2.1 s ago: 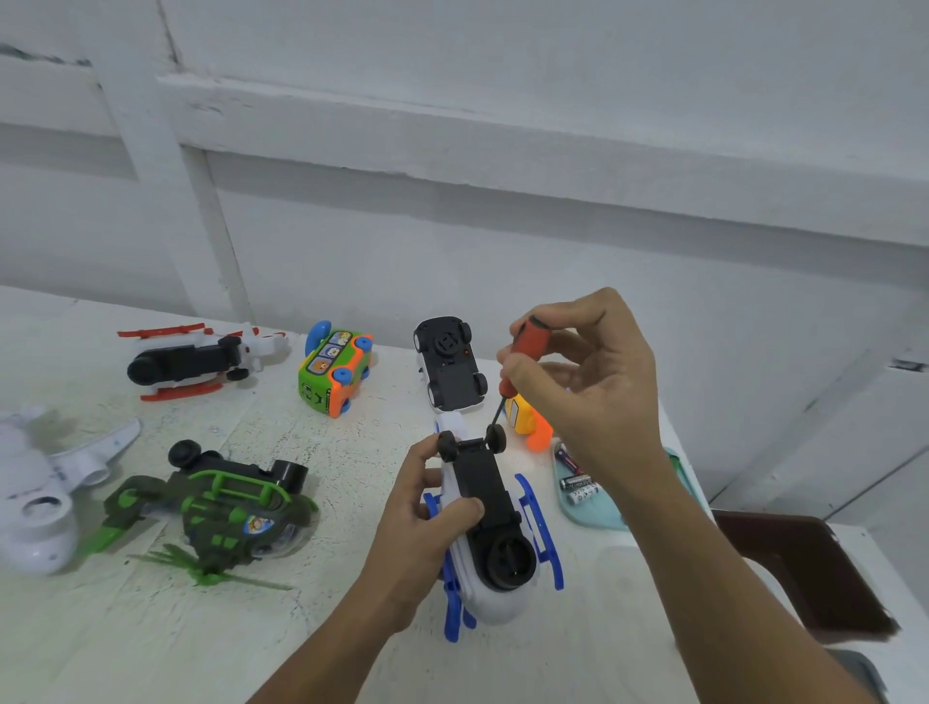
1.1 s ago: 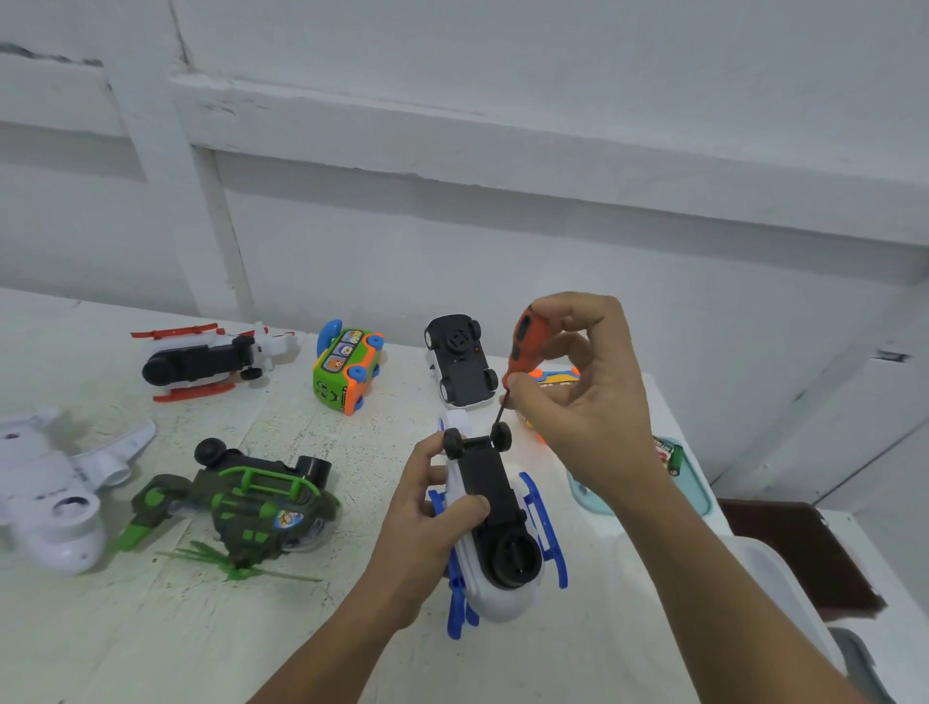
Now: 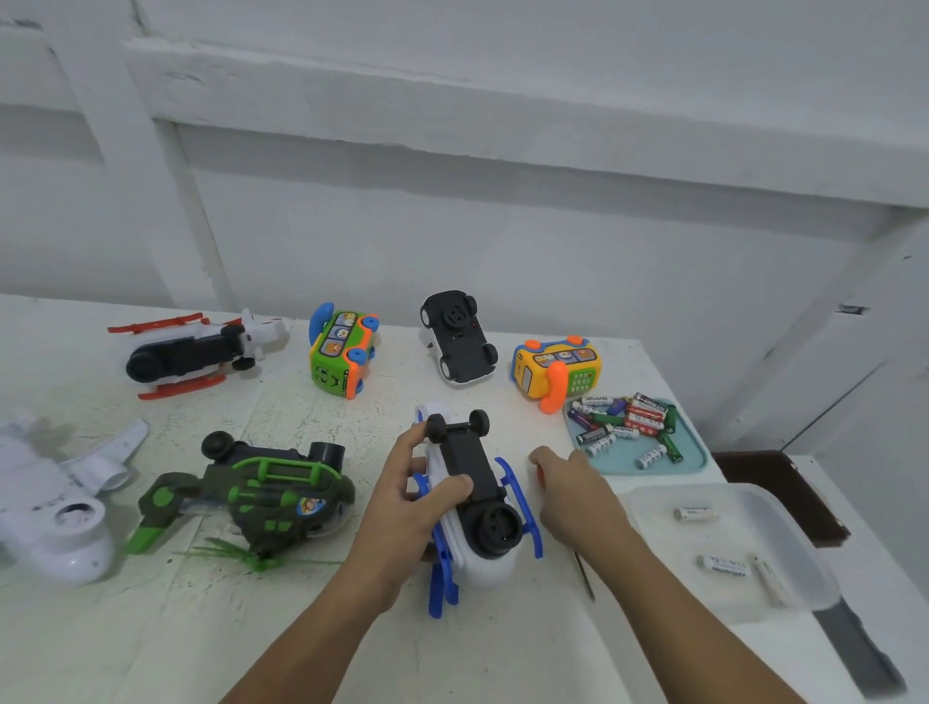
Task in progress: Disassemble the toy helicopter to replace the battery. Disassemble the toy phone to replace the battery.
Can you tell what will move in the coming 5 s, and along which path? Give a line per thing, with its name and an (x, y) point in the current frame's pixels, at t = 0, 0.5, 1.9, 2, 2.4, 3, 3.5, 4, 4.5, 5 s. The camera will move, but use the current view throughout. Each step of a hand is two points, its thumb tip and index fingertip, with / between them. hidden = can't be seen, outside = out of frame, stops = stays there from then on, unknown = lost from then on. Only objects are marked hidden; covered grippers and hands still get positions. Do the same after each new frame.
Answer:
white and blue toy helicopter: (473, 505) (479, 487) (500, 434) (493, 442) (480, 489) (482, 493) (478, 502) stops
red-handled screwdriver: (569, 544) (582, 560) stops
yellow and blue toy phone car: (556, 372) (556, 372) (556, 372) (556, 372) (556, 372) (556, 372) (556, 372) (572, 365) (590, 332) (595, 295)
left hand: (466, 472)/(441, 416) (456, 431)/(450, 396) (468, 416)/(473, 389) (462, 425)/(471, 399) (471, 456)/(471, 434) (476, 457)/(465, 428) (503, 380)/(506, 364) (552, 347)/(524, 338) (575, 307)/(548, 306) (555, 294)/(513, 288)
right hand: (554, 493)/(534, 457) (476, 446)/(474, 419) (530, 439)/(506, 415) (526, 449)/(495, 432) (512, 478)/(485, 457) (516, 469)/(493, 472) (537, 399)/(528, 393) (590, 340)/(599, 329) (601, 332)/(617, 310) (589, 329)/(634, 296)

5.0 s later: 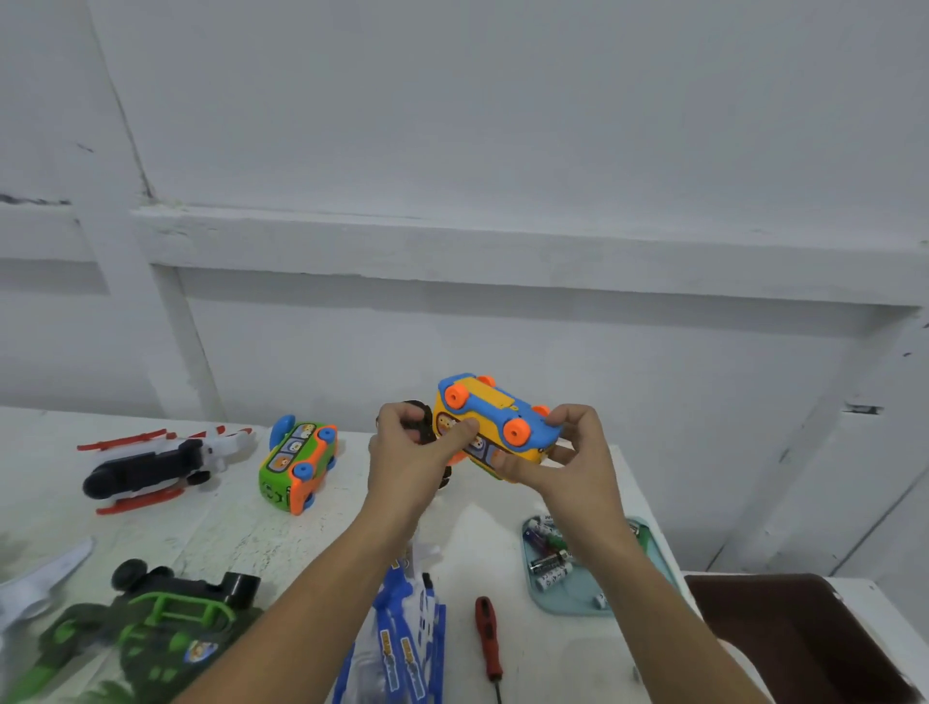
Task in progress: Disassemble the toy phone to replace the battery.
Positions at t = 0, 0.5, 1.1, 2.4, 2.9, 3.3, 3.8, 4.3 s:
red-handled screwdriver: (491, 650) (491, 650) (492, 669) (506, 394) (514, 394) (521, 392) (537, 386) (527, 390)
yellow and blue toy phone car: (493, 424) (443, 438) (431, 482) (453, 482) (459, 483) (464, 478) (470, 477) (474, 473)
yellow battery cover: (489, 393) (435, 409) (423, 450) (444, 448) (450, 448) (453, 444) (459, 443) (463, 439)
left hand: (469, 418)/(430, 411) (435, 448)/(418, 413) (419, 485)/(406, 435) (455, 479)/(422, 430) (459, 479)/(426, 431) (463, 474)/(433, 430) (468, 474)/(439, 430) (473, 469)/(444, 426)
right hand: (493, 458)/(543, 421) (438, 514)/(477, 467) (476, 612)/(471, 564) (510, 384)/(520, 317) (516, 387)/(526, 322) (524, 385)/(535, 318) (538, 381)/(551, 311) (517, 386)/(532, 322)

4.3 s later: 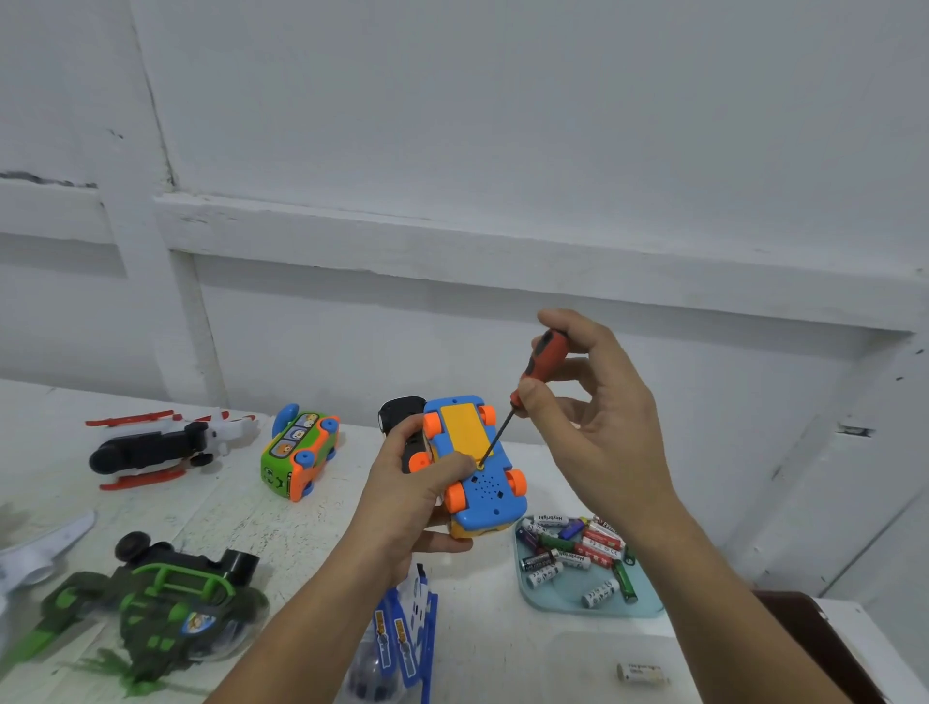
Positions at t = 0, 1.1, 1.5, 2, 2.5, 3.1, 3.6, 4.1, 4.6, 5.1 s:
red-handled screwdriver: (531, 380) (538, 369) (546, 372) (588, 360) (635, 377) (645, 382) (656, 381) (667, 410) (667, 441) (678, 448)
yellow and blue toy phone car: (473, 464) (497, 457) (502, 450) (523, 451) (547, 466) (570, 476) (570, 467) (569, 466) (576, 463) (580, 464)
yellow battery cover: (464, 431) (505, 420) (516, 408) (554, 410) (600, 431) (630, 438) (625, 424) (622, 421) (631, 413) (636, 412)
left hand: (473, 459)/(447, 418) (495, 446)/(470, 412) (502, 441)/(475, 408) (525, 443)/(497, 410) (547, 458)/(518, 425) (571, 463)/(536, 438) (570, 455)/(540, 430) (567, 450)/(540, 431) (576, 444)/(559, 438) (578, 446)/(566, 442)
right hand: (521, 378)/(539, 317) (516, 366)/(525, 319) (549, 347)/(537, 317) (563, 360)/(562, 320) (598, 380)/(605, 328) (615, 386)/(622, 329) (615, 402)/(660, 329) (629, 422)/(681, 371) (636, 437)/(694, 414) (648, 438)/(710, 417)

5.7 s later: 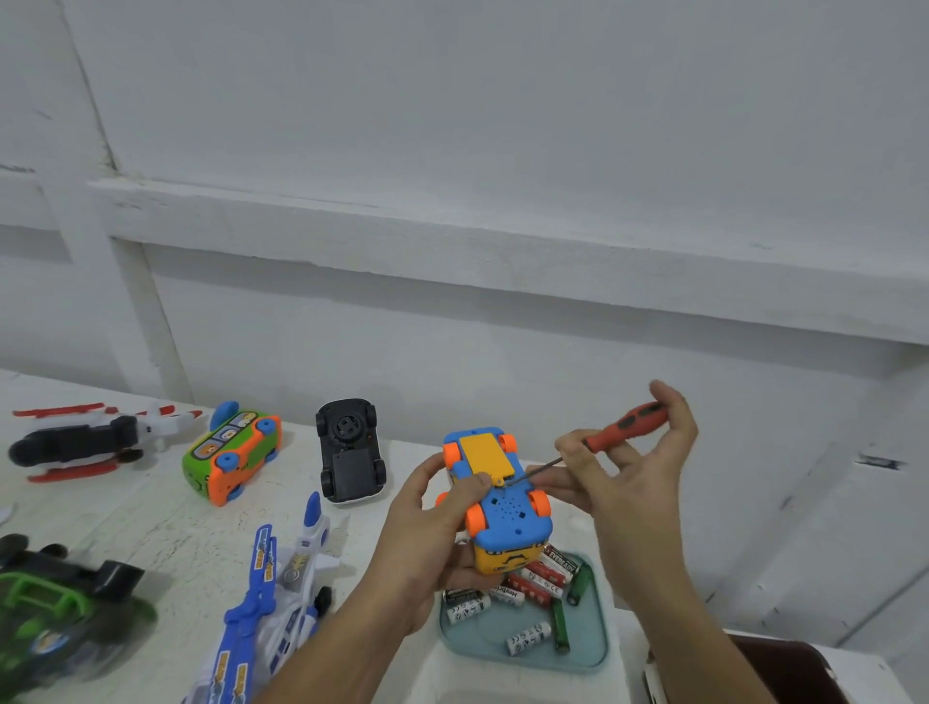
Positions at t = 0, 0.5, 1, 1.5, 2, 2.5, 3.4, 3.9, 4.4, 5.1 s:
red-handled screwdriver: (604, 438) (552, 456) (533, 472) (539, 470) (562, 485) (573, 480) (547, 533) (599, 579) outside outside
yellow and blue toy phone car: (493, 498) (485, 507) (477, 522) (471, 529) (463, 532) (468, 565) (455, 703) outside outside outside
yellow battery cover: (486, 457) (482, 471) (481, 489) (492, 488) (529, 511) (528, 521) stops
white battery: hidden hidden hidden (479, 503) (462, 501) (475, 521) (516, 605) (540, 642) outside outside
red and purple battery: hidden hidden hidden hidden (447, 504) (457, 525) (491, 611) (517, 649) (518, 660) (490, 640)
left hand: (489, 477)/(471, 451) (488, 503)/(452, 455) (489, 526)/(446, 466) (481, 530)/(440, 475) (462, 533)/(426, 479) (455, 572)/(428, 503) outside/(437, 577) outside/(458, 615) outside/(464, 661) outside/(455, 654)
right hand: (563, 440)/(635, 378) (533, 488)/(518, 417) (500, 505)/(508, 452) (515, 498)/(513, 452) (553, 509)/(546, 473) (556, 480)/(560, 455) (520, 514)/(568, 440) (566, 605)/(608, 460) outside/(675, 581) outside

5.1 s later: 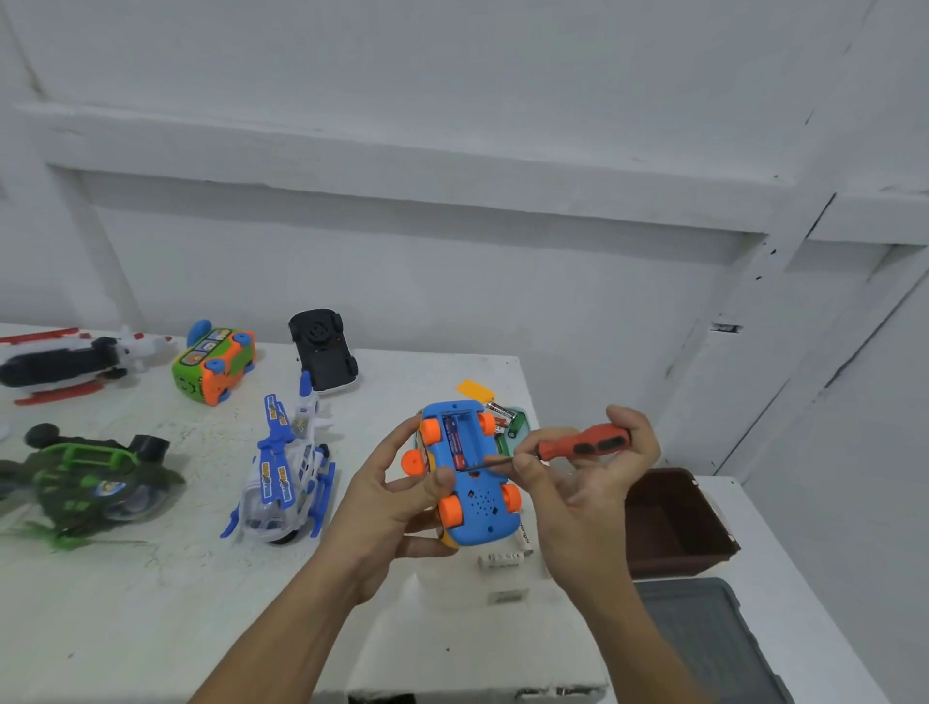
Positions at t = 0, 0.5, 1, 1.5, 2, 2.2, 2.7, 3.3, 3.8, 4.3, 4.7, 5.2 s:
red-handled screwdriver: hidden hidden (629, 416) (535, 330) (500, 322) (496, 322) (480, 335) stops
yellow and blue toy phone car: (467, 473) (472, 473) (454, 472) (428, 411) (436, 403) (438, 403) (438, 403) (440, 409) (438, 409) (441, 405) (442, 395) (452, 395)
red and purple battery: (454, 443) (471, 447) (492, 567) stops
green battery: (515, 424) (515, 424) (515, 424) (515, 424) (515, 424) (515, 424) (515, 424) (516, 422) (514, 414) (437, 384) (436, 375) (440, 375)
left hand: (454, 472)/(434, 417) (474, 482)/(438, 412) (474, 483)/(435, 397) (419, 418)/(394, 373) (426, 409)/(405, 372) (427, 410)/(408, 372) (427, 410)/(406, 372) (429, 414)/(407, 376) (428, 414)/(402, 371) (441, 411)/(413, 362) (436, 400)/(412, 353) (442, 396)/(419, 356)
right hand: (519, 460)/(585, 407) (545, 453)/(608, 402) (546, 434)/(594, 374) (529, 396)/(547, 343) (512, 374)/(501, 357) (503, 381)/(490, 362) (512, 385)/(508, 376) (507, 421)/(521, 405) (510, 420)/(518, 404) (445, 385)/(442, 385) (447, 376)/(435, 374) (464, 368)/(441, 372)

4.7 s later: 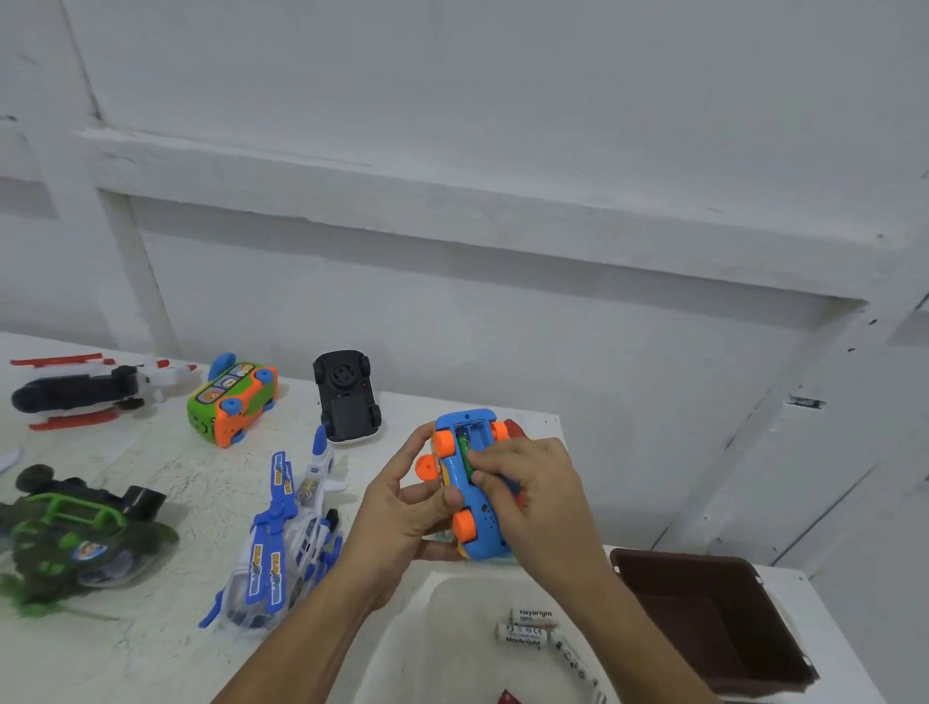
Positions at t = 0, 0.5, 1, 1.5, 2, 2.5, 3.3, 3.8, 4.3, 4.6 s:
yellow and blue toy phone car: (473, 483) (484, 480) (481, 483) (486, 491) (489, 485) (493, 487) (458, 460) stops
yellow battery cover: (512, 454) (512, 454) (512, 454) (512, 454) (512, 454) (507, 452) (500, 448) (486, 441) (473, 421) (469, 432)
green battery: (467, 454) (472, 452) (468, 458) (475, 466) (476, 459) (484, 460) (444, 439) (446, 441) (450, 440) hidden
green battery: (538, 534) (538, 534) (538, 534) (534, 469) (494, 454) (496, 457) (458, 434) (458, 435) (460, 436) hidden
left hand: (465, 492)/(442, 425) (473, 483)/(450, 427) (471, 490)/(447, 436) (474, 495)/(452, 442) (480, 490)/(454, 434) (489, 492)/(462, 431) (455, 468)/(426, 420) (458, 469)/(426, 420) stops
right hand: (481, 462)/(467, 454) (502, 450)/(473, 452) (532, 523)/(537, 507) (537, 471)/(536, 454) (497, 446)/(483, 425) (496, 443)/(495, 421) (528, 446)/(514, 450) (492, 448)/(490, 436) (475, 432)/(467, 414) (471, 436)/(466, 412)

